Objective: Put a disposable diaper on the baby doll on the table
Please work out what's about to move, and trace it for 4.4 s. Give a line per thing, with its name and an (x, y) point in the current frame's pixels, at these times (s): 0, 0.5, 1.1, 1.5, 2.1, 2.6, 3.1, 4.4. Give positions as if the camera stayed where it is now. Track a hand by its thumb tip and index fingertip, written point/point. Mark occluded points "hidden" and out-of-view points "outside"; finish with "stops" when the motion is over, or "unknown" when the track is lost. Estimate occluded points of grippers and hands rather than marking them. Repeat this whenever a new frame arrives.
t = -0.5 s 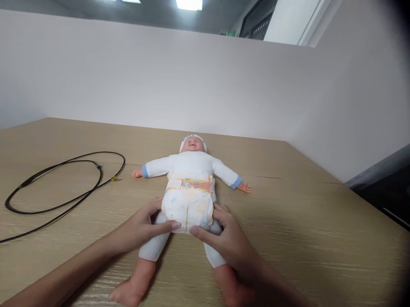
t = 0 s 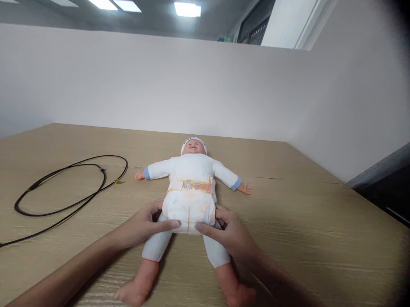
left hand: (180, 223)/(186, 207) (178, 216)/(186, 208) (172, 206)/(180, 205) (163, 189)/(163, 197) (182, 179)/(178, 179) (180, 172)/(176, 177) (178, 170)/(176, 175) (163, 176)/(160, 167)
right hand: (195, 223)/(192, 210) (196, 225)/(192, 209) (202, 218)/(203, 216) (223, 196)/(223, 198) (208, 178)/(212, 182) (212, 172)/(211, 176) (214, 172)/(212, 180) (228, 186)/(231, 176)

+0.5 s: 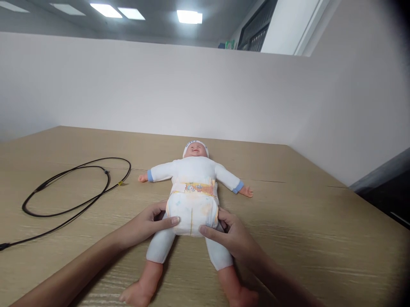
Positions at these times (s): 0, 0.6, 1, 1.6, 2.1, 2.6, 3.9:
left hand: (181, 218)/(189, 210) (176, 208)/(182, 207) (167, 192)/(166, 199) (185, 182)/(181, 181) (183, 174)/(179, 180) (181, 172)/(179, 178) (166, 179)/(163, 169)
right hand: (199, 227)/(195, 211) (204, 220)/(205, 219) (226, 199)/(226, 201) (211, 181)/(214, 185) (214, 175)/(213, 179) (217, 175)/(215, 183) (230, 189)/(232, 179)

